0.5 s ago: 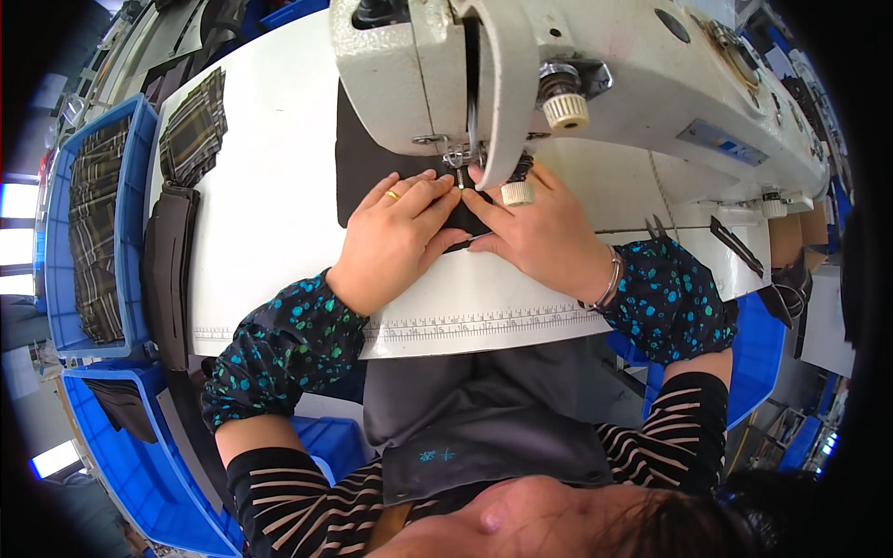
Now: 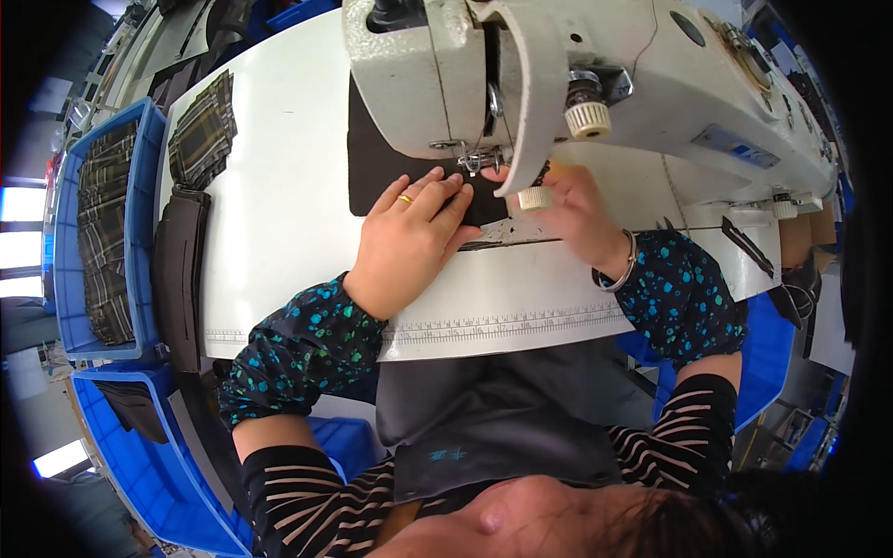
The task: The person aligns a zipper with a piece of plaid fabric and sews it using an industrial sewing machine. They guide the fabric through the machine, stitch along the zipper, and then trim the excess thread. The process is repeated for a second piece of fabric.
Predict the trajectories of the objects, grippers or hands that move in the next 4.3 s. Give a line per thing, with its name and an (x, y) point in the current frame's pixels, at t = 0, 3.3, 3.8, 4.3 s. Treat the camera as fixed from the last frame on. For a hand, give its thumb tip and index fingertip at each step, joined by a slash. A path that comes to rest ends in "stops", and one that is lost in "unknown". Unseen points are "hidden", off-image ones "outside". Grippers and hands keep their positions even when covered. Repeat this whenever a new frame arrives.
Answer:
dark zippered fabric panel with plaid lining: (412, 160) (473, 184) (539, 181) (551, 175)
left hand: (470, 231)/(465, 189) (523, 241)/(506, 186) (485, 264)/(483, 227) (519, 217)/(520, 186)

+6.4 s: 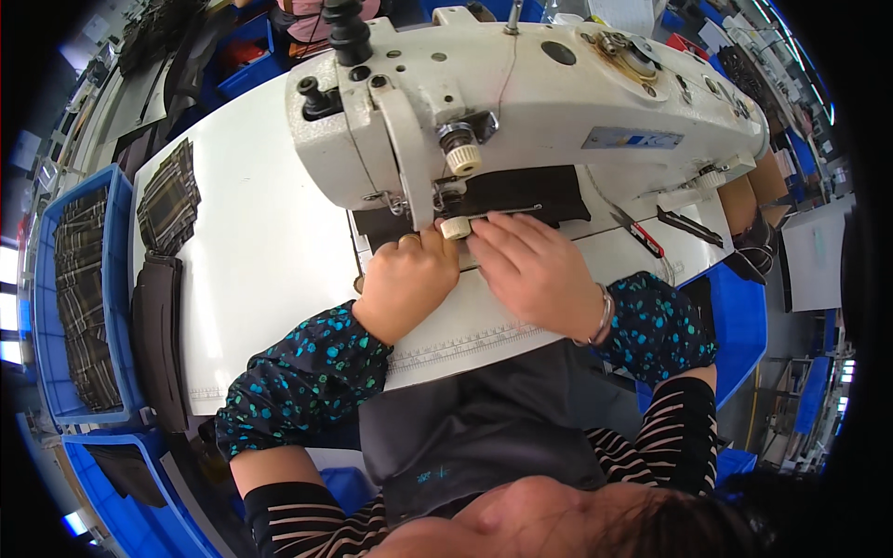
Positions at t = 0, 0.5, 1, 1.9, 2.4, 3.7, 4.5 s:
dark zippered fabric panel with plaid lining: (481, 204) (450, 211) (449, 206) (434, 203) (434, 207) (445, 206) (437, 202)
left hand: (432, 249)/(435, 222) (369, 271)/(360, 254) (367, 214)/(385, 192) (332, 192)/(341, 168) (384, 255)/(392, 224) (398, 251)/(413, 219) (403, 250)/(414, 221)
right hand: (488, 277)/(483, 252) (463, 235)/(461, 225) (468, 223)/(466, 213) (448, 240)/(439, 214) (452, 244)/(436, 211) (774, 141)/(767, 136) (780, 140)/(773, 134)

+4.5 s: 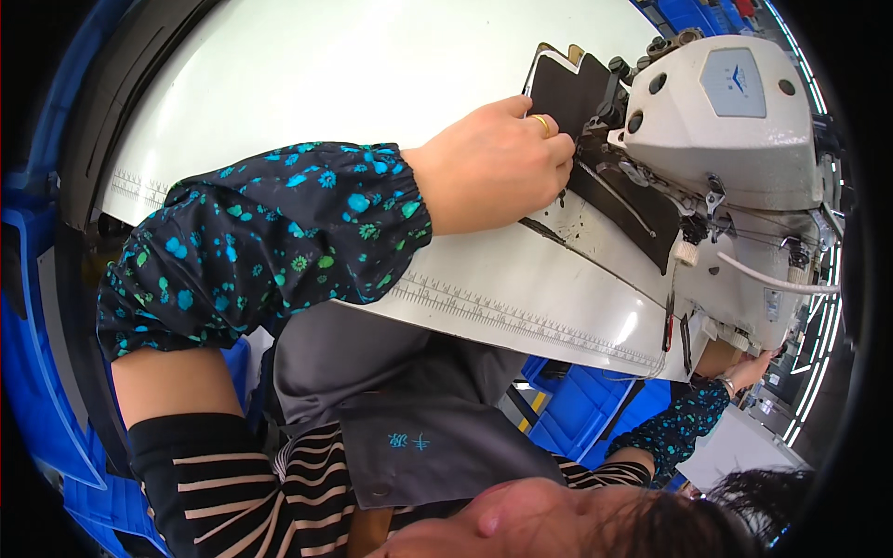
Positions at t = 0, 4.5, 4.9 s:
left hand: (523, 177)/(553, 160) (501, 143)/(531, 137) (508, 151)/(536, 144)

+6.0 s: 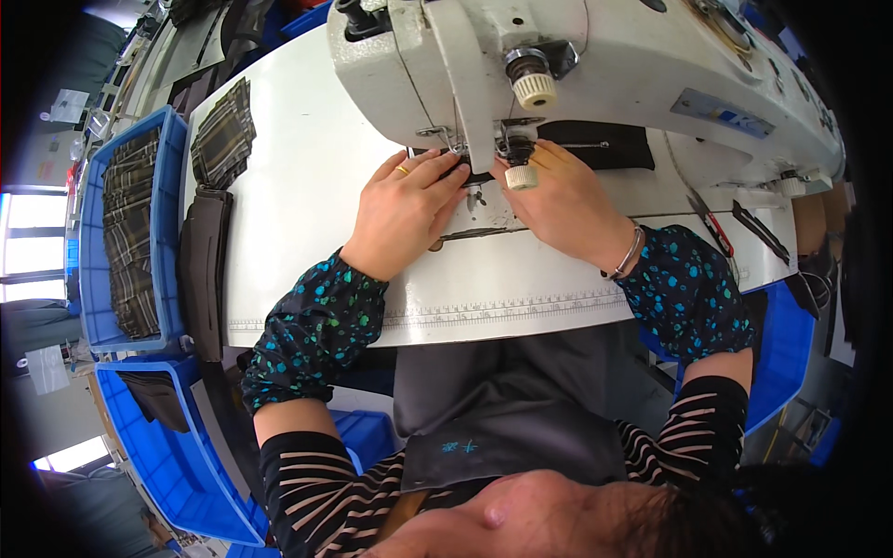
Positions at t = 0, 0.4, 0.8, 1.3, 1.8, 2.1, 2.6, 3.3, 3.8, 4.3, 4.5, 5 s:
dark zippered fabric panel with plaid lining: (541, 148) (542, 145) (532, 149) (531, 146) (536, 145) (542, 141) (565, 197) (521, 247) (528, 250) stops
left hand: (457, 195)/(462, 171) (457, 193)/(461, 170) (460, 195)/(468, 172) (466, 190)/(471, 170) (462, 189)/(469, 167) (459, 192)/(464, 170) (553, 239)/(545, 193) (476, 246)/(462, 183) (474, 246)/(463, 182) (475, 246)/(468, 183) stops
right hand: (517, 193)/(509, 174) (514, 195)/(506, 170) (756, 160)/(763, 132) (830, 177)/(826, 166) unknown

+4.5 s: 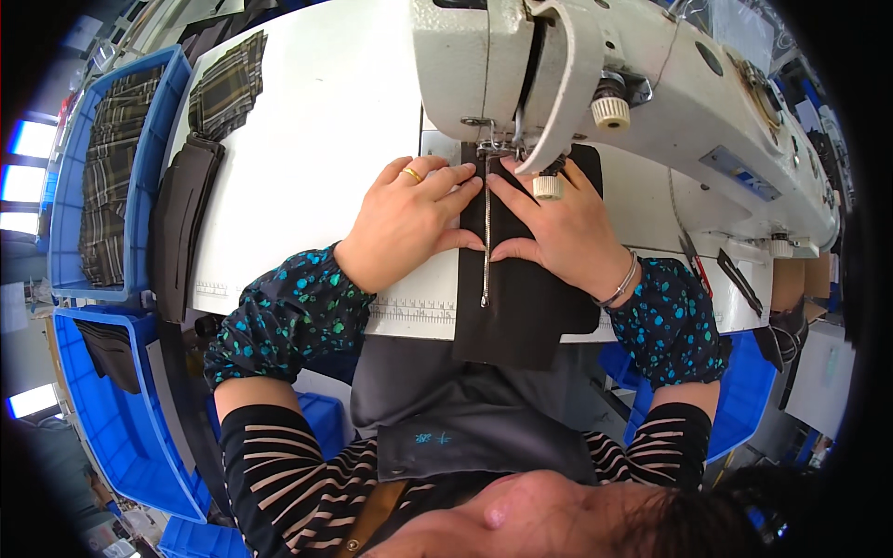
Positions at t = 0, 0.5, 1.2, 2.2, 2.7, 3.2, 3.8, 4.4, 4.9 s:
dark zippered fabric panel with plaid lining: (523, 254) (523, 253) (527, 216) (527, 232) (522, 225) (522, 226) (543, 225) (533, 237) (527, 239)
left hand: (470, 243)/(476, 179) (473, 240)/(475, 177) (433, 216)/(430, 200) (450, 318)/(462, 302) (458, 321)/(472, 303) (459, 315)/(467, 299) (478, 311)/(473, 301) (466, 331)/(459, 330) (439, 301)/(446, 278)
right hand: (499, 255)/(495, 179) (496, 250)/(499, 167) (536, 299)/(514, 269) (500, 334)/(484, 288) (511, 313)/(493, 286) (510, 316)/(494, 283) (620, 296)/(601, 284) (596, 334)/(597, 326) (481, 342)/(478, 301)

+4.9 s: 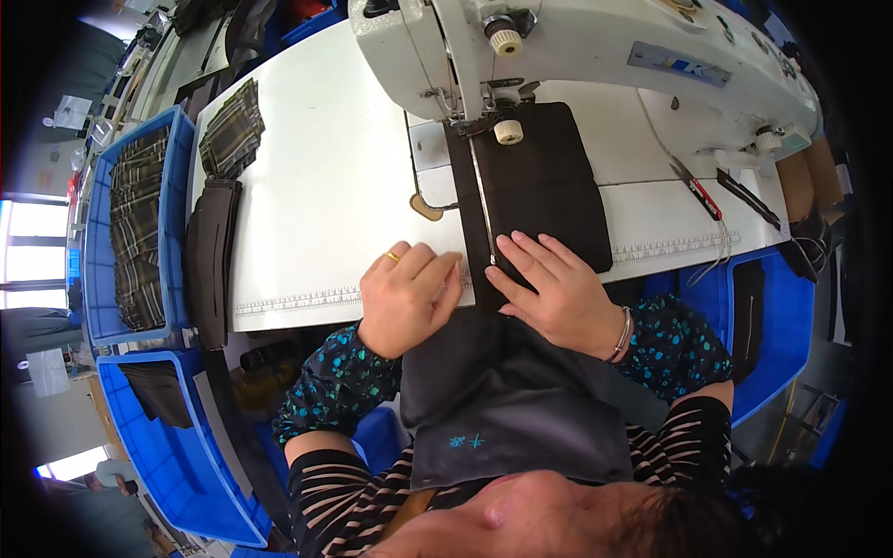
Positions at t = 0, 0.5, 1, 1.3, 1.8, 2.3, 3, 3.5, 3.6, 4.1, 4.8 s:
dark zippered fabric panel with plaid lining: (527, 204) (522, 203) (516, 170) (515, 167) (513, 146) (506, 132) (504, 131) (504, 132) (506, 130) (507, 129) (515, 138)
left hand: (460, 278)/(460, 254) (482, 273)/(480, 204) (476, 220)/(469, 157) (477, 213)/(467, 157) (474, 204)/(471, 168) (474, 181)/(469, 155) (482, 197)/(475, 165) (481, 196)/(473, 161) (480, 190)/(472, 156) (475, 185)/(471, 152) (473, 179)/(466, 153)
right hand: (508, 311)/(495, 271) (507, 284)/(496, 215) (496, 235)/(487, 168) (496, 231)/(485, 166) (498, 226)/(489, 173) (494, 197)/(487, 149) (506, 173)/(494, 150) (499, 191)/(487, 155) (498, 184)/(488, 149) (496, 178)/(485, 150) (513, 167)/(518, 139)

